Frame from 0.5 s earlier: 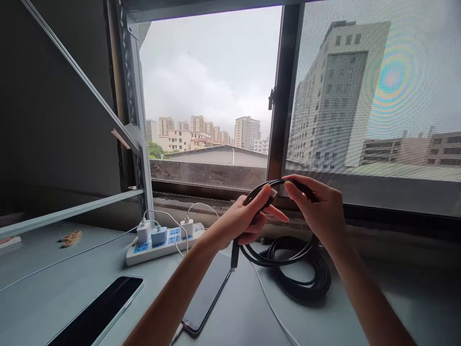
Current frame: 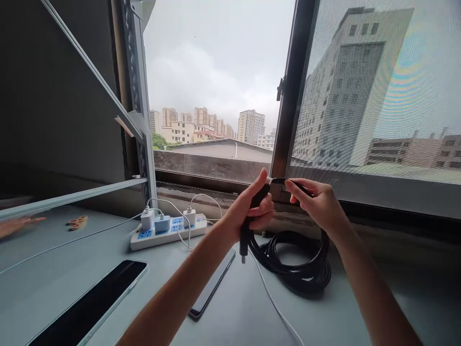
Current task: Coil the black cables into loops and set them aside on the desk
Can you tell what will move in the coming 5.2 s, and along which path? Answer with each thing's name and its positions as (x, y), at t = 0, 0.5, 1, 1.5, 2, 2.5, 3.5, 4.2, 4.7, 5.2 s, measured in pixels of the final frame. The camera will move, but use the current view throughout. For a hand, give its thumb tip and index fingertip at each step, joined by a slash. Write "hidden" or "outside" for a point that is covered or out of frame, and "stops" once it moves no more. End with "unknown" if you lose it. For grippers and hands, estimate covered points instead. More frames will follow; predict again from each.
black HDMI cable: (286, 228) (293, 225) (306, 247) (303, 249) (297, 247) stops
left hand: (263, 173)/(263, 212) (257, 190)/(261, 217) (282, 228)/(291, 267) (286, 227)/(278, 261) (278, 265)/(268, 282) (258, 285)/(247, 297) (255, 288)/(247, 299) (254, 289)/(248, 301) (253, 288)/(247, 300) (254, 283)/(247, 294)
right hand: (286, 184)/(284, 187) (304, 218)/(300, 214) (304, 223)/(309, 227) (304, 223)/(307, 222) (310, 237)/(308, 228) (330, 250)/(324, 240) (334, 281)/(327, 271) (333, 283)/(325, 272) (339, 279)/(327, 271) (337, 278)/(326, 276)

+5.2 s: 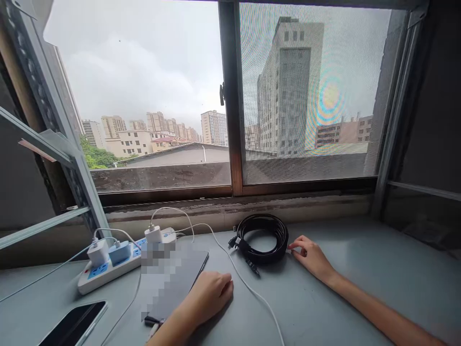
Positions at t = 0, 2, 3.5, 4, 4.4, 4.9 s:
black HDMI cable: (262, 235) (265, 238) hidden (304, 225) (334, 223) (332, 224)
pile of coiled black cables: (262, 242) (266, 248) hidden (304, 232) (332, 230) (333, 232)
left hand: (227, 281)/(223, 295) (233, 292)/(229, 302) (231, 286)/(225, 300) (231, 275)/(224, 290) (231, 273)/(226, 285) (231, 276)/(226, 289)
right hand: (294, 250)/(287, 252) (274, 232)/(284, 238) unknown

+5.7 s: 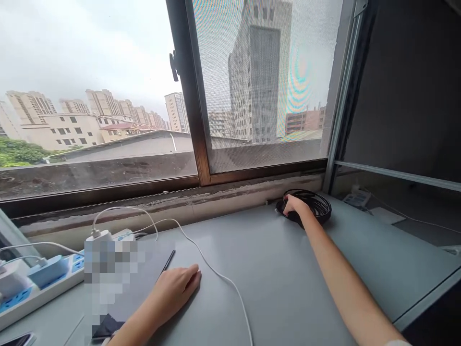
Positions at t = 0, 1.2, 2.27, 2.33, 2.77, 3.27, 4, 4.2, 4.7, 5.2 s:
black HDMI cable: (308, 204) (324, 201) (323, 199) (323, 199) (322, 195) (319, 199) (306, 197) (302, 196) (287, 193) (262, 192)
pile of coiled black cables: (307, 210) (323, 207) (322, 205) (322, 205) (328, 209) stops
left hand: (197, 271)/(189, 286) (197, 272)/(191, 287) (197, 271)/(190, 287) (198, 271)/(190, 286) (196, 272)/(190, 286) (198, 270)/(191, 284) (196, 271)/(192, 286) (196, 271)/(191, 287) (196, 271)/(189, 287) (195, 248)/(194, 249)
right hand: (283, 205)/(287, 202) (296, 201)/(302, 198) (297, 198)/(302, 197) (297, 197)/(302, 197) (299, 188)/(304, 188) (309, 193)/(316, 190) unknown

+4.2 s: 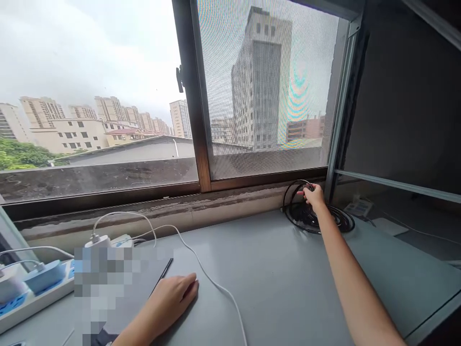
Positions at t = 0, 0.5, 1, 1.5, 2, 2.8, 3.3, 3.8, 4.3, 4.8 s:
black HDMI cable: (303, 205) (288, 202) (263, 201) (198, 189) (195, 215) (182, 199) (168, 213) (179, 198) (153, 222) (159, 228)
left hand: (194, 281)/(188, 297) (195, 281)/(186, 297) (194, 257)/(193, 258) (167, 182)/(166, 170) (141, 190)/(151, 196) (9, 179)/(35, 195) outside/(34, 198) outside outside (59, 193)/(81, 215)
right hand: (303, 184)/(306, 184) (279, 175)/(279, 171) (264, 170)/(266, 160) (211, 153)/(218, 152) (206, 172)/(206, 164) (250, 159)/(248, 150) (219, 169)/(215, 165) (256, 160)/(256, 158) (231, 160)/(224, 160) (204, 188)/(200, 169)

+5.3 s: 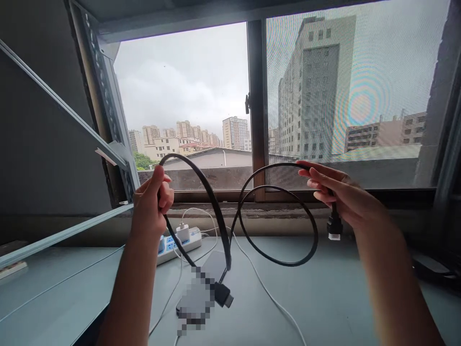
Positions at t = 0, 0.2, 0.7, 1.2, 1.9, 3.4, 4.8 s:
black HDMI cable: (245, 216) (246, 211) (252, 205) (273, 206) (262, 221) (257, 222) (264, 216)
left hand: (165, 167)/(168, 184) (155, 165)/(158, 183) (162, 164)/(165, 184) (173, 173)/(167, 192) (153, 175)/(142, 192) (179, 166)/(183, 191) (244, 187)/(236, 217)
right hand: (307, 175)/(298, 165) (319, 169)/(312, 163) (327, 157)/(323, 169) (361, 155)/(371, 158) (369, 159)/(374, 169) (280, 189)/(280, 188) (265, 195)/(264, 183)

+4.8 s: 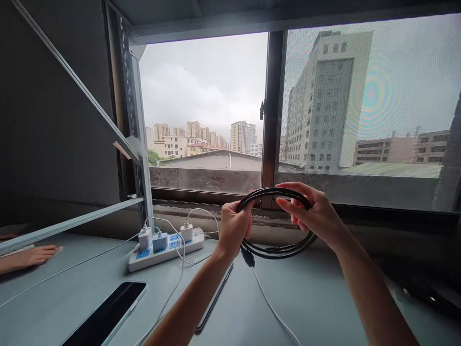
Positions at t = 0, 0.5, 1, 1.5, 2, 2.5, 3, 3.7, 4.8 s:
black HDMI cable: (277, 223) (289, 205) (301, 206) (290, 199) (275, 199) (274, 208) (272, 209) (271, 222) (280, 227)
left hand: (259, 191)/(247, 221) (260, 197)/(253, 222) (279, 212)/(289, 237) (273, 208)/(293, 228) (249, 190)/(243, 217) (253, 194)/(248, 219) (231, 190)/(243, 216) (244, 189)/(241, 213) (249, 198)/(251, 200)
right hand: (279, 201)/(277, 189) (308, 183)/(309, 166) (314, 182)/(315, 165) (311, 198)/(321, 185) (291, 188)/(311, 160) (286, 189)/(289, 175) (284, 189)/(285, 178) (283, 191)/(277, 183) (282, 192)/(277, 187)

